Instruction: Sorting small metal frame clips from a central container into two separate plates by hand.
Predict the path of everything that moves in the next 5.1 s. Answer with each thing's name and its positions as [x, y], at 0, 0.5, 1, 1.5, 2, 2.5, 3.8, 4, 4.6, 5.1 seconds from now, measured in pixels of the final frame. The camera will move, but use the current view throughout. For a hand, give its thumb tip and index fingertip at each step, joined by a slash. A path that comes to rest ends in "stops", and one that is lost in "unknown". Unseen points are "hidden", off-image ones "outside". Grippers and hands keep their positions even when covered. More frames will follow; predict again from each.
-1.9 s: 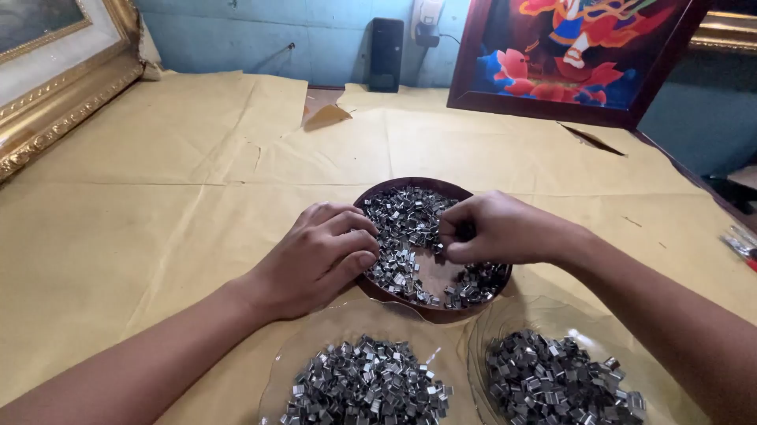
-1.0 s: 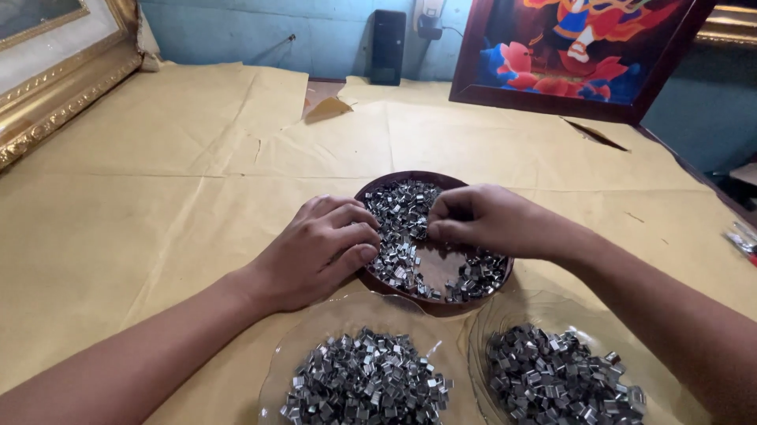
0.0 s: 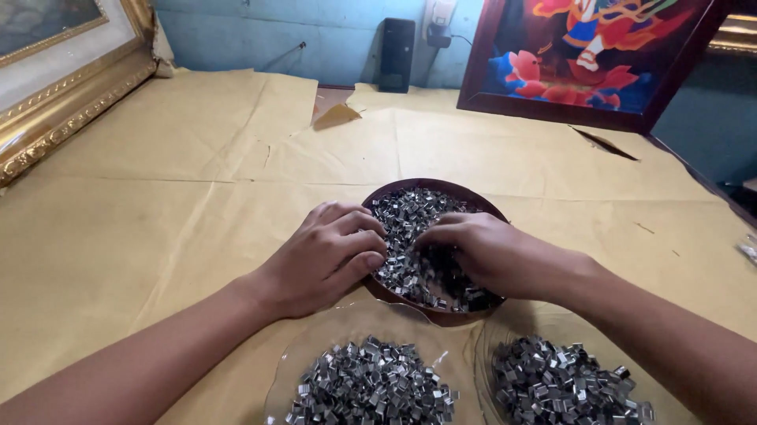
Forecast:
handful of small metal clips: [435, 253] [472, 255] [455, 243] [462, 246] [463, 235] [446, 256] [455, 251] [457, 258] [458, 240] [458, 242]
right hand: [460, 255]/[416, 245] [451, 283]/[446, 281] [440, 258]/[440, 253] [446, 266]/[444, 266] [453, 217]/[450, 223] [432, 274]/[443, 272] [443, 274]/[445, 272] [437, 288]/[442, 282] [437, 259]/[440, 258] [431, 257]/[432, 263]

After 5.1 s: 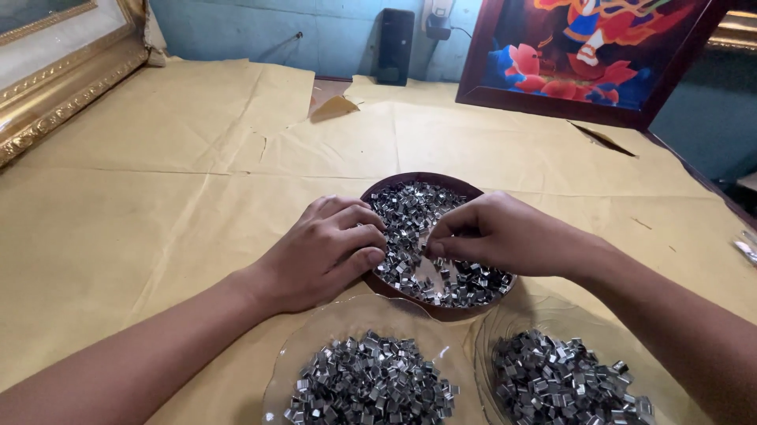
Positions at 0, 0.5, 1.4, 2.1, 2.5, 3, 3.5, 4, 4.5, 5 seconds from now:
handful of small metal clips: [459, 235] [462, 242] [457, 225] [455, 223] [451, 237] [439, 241] [459, 220] [460, 223] [459, 248] [465, 242]
right hand: [432, 250]/[433, 257] [448, 262]/[452, 260] [446, 235]/[433, 233] [436, 233]/[441, 227] [438, 249]/[443, 242] [421, 251]/[428, 246] [447, 205]/[447, 214] [435, 241]/[445, 237] [447, 259]/[441, 260] [454, 266]/[459, 257]

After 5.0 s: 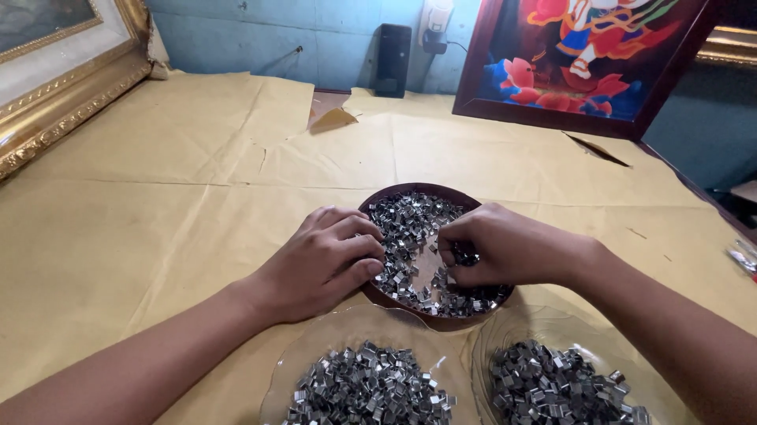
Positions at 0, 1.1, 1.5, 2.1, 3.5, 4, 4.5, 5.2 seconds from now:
handful of small metal clips: [462, 253] [456, 256] [451, 245] [381, 346] hidden hidden hidden hidden
right hand: [452, 277]/[456, 268] [440, 278]/[444, 278] [449, 244]/[449, 243] [397, 339]/[335, 371] outside/[332, 397] [388, 424]/[331, 421] [383, 368]/[349, 397] [457, 244]/[419, 245]

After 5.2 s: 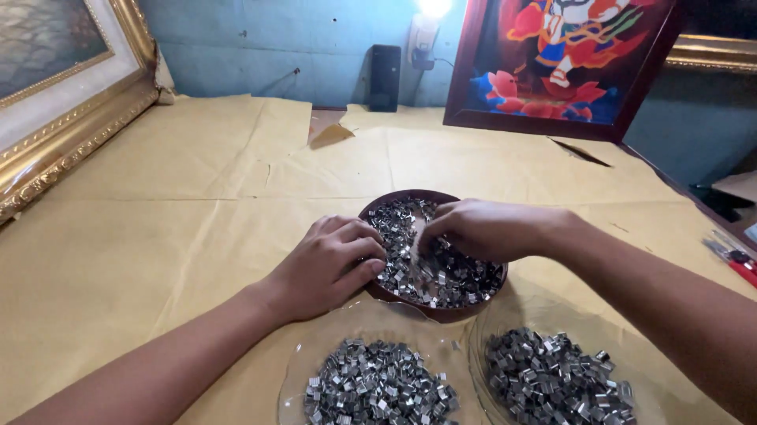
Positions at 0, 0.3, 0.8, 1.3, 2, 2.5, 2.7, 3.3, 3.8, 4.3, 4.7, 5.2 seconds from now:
handful of small metal clips: hidden hidden hidden [414, 222] [423, 208] [402, 220] [409, 211] [423, 206] [423, 209] [416, 217] [424, 200] [418, 206]
right hand: [447, 244]/[413, 246] [413, 205]/[399, 207] [479, 244]/[440, 265] [396, 236]/[402, 231] [401, 225]/[399, 223] [386, 237]/[388, 233] [391, 226]/[400, 225] [414, 213]/[405, 215] [405, 222]/[415, 221] [399, 232]/[407, 226] [411, 216]/[410, 213] [410, 208]/[412, 209]

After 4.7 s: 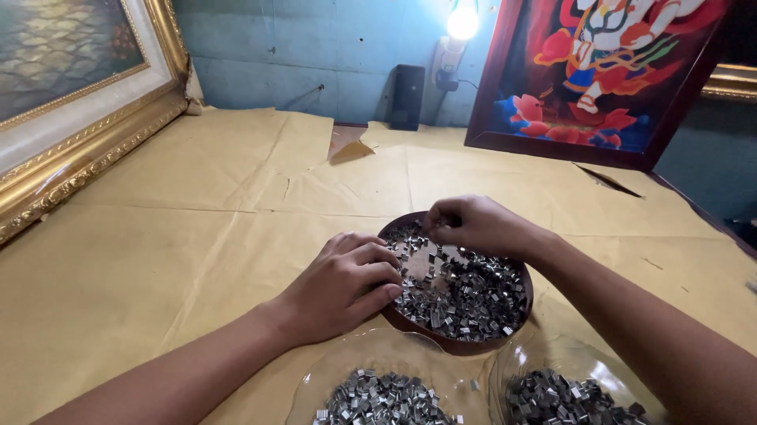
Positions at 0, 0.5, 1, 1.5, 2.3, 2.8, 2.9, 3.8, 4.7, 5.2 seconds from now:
handful of small metal clips: [445, 223] [438, 229] [425, 245] [442, 229] [441, 242] [442, 224] [452, 233] [447, 250] [453, 237] [460, 222]
right hand: [430, 238]/[430, 235] [430, 231]/[431, 232] [410, 256]/[408, 252] [432, 238]/[429, 238] [426, 252]/[420, 251] [427, 232]/[432, 243] [439, 252]/[442, 250] [432, 269]/[436, 266] [435, 256]/[448, 257] [445, 242]/[451, 235]

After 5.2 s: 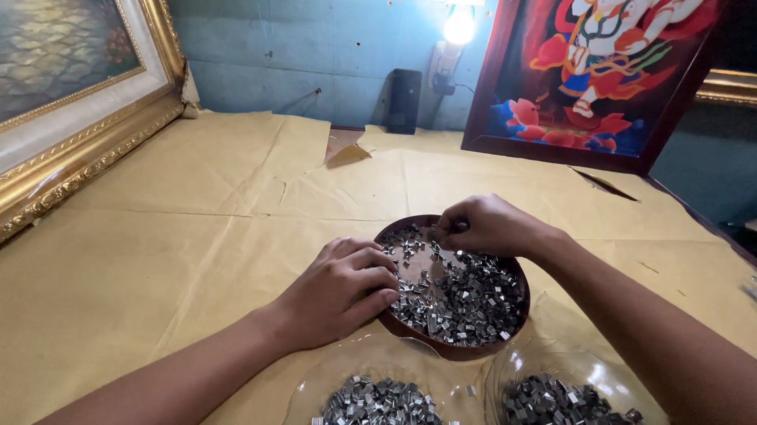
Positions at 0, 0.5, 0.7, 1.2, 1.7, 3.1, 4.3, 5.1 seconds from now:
handful of small metal clips: [455, 227] [452, 239] [460, 224] [444, 231] [456, 218] [439, 235] [437, 247] [439, 226]
left hand: [395, 296]/[392, 291] [395, 296]/[392, 290] [394, 296]/[392, 292] [394, 294]/[397, 293] [393, 296]/[391, 292] [374, 268]/[372, 265] [372, 269]/[370, 271] [374, 270]/[371, 273]
right hand: [440, 246]/[446, 239] [442, 261]/[446, 255] [454, 217]/[452, 210] [431, 244]/[429, 242] [438, 230]/[444, 232] [425, 222]/[420, 218] [422, 260]/[418, 263] [427, 220]/[425, 237]

